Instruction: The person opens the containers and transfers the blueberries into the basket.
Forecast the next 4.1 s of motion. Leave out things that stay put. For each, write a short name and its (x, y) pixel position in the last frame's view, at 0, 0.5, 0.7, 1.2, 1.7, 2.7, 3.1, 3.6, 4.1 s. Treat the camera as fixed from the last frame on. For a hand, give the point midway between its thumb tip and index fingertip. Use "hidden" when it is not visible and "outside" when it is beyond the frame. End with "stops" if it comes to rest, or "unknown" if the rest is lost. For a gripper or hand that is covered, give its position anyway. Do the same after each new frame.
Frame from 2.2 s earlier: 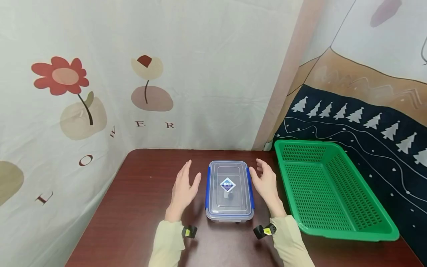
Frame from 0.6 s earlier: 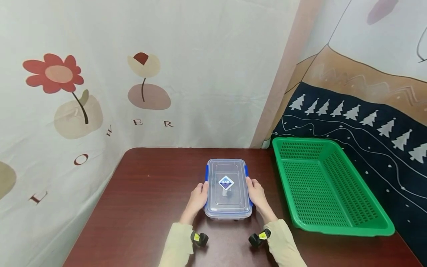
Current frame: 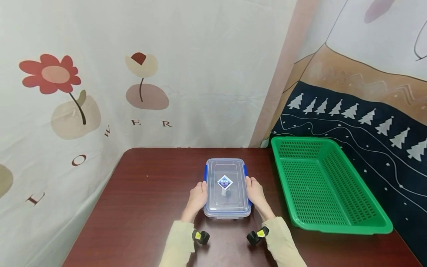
clear plastic container lid with diamond label: (227, 187) (227, 187) (227, 187) (227, 187) (226, 187) (226, 185) (222, 181) (207, 179) (187, 183)
left hand: (198, 185) (196, 187) (196, 189) (195, 188) (200, 184) (200, 181) (196, 179) (180, 178) (159, 180)
right hand: (242, 181) (242, 181) (243, 184) (243, 185) (239, 182) (238, 179) (236, 176) (221, 173) (202, 176)

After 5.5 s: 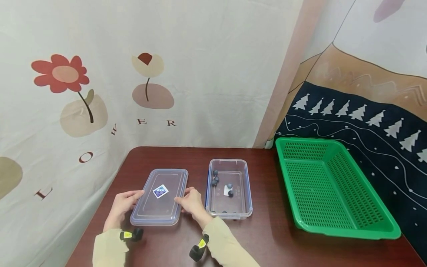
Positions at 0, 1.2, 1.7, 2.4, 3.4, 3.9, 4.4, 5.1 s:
blueberry: (231, 194) (231, 194) (231, 194) hidden hidden hidden (229, 192) (227, 186)
left hand: (136, 194) (137, 194) (152, 185) (180, 180) (203, 185) stops
right hand: (173, 197) (176, 193) (186, 180) (211, 178) (219, 187) (222, 191) (223, 193) (222, 183)

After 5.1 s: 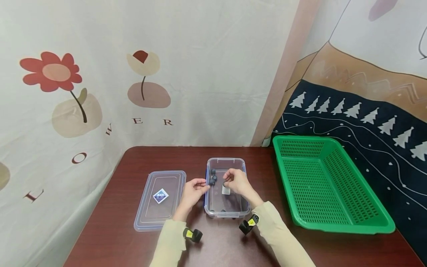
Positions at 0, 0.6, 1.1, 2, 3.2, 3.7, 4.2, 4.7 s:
blueberry: (225, 185) (233, 168) (249, 154) (293, 143) (292, 169) stops
right hand: (220, 182) (227, 166) (243, 151) (287, 140) (298, 149) (282, 143) (256, 146) (233, 159)

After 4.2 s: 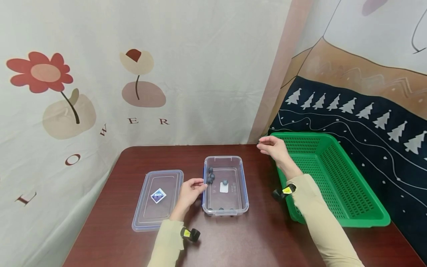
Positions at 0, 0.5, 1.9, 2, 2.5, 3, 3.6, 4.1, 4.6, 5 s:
blueberry: (225, 182) (225, 182) (225, 182) (225, 182) (225, 181) (224, 178) (226, 163) (238, 156) (258, 154) (280, 154)
right hand: (253, 144) (230, 157) (215, 175) (215, 176) (218, 180) (217, 176) (220, 161) (231, 154) (253, 150) (273, 152)

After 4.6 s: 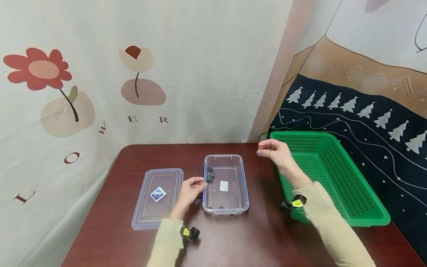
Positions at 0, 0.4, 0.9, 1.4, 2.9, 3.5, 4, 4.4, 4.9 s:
blueberry: (259, 153) (281, 154) (302, 160) (308, 159) (290, 168) stops
right hand: (254, 149) (274, 151) (297, 157) (304, 156) (274, 145) (238, 160) (214, 179) (204, 190) (204, 200)

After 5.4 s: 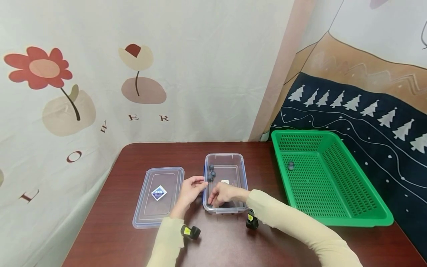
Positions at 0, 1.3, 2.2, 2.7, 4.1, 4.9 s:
blueberry: hidden (211, 205) (218, 185) (236, 170) (312, 149) (295, 167)
right hand: (206, 207) (206, 208) (214, 187) (230, 172) (306, 151) (311, 149)

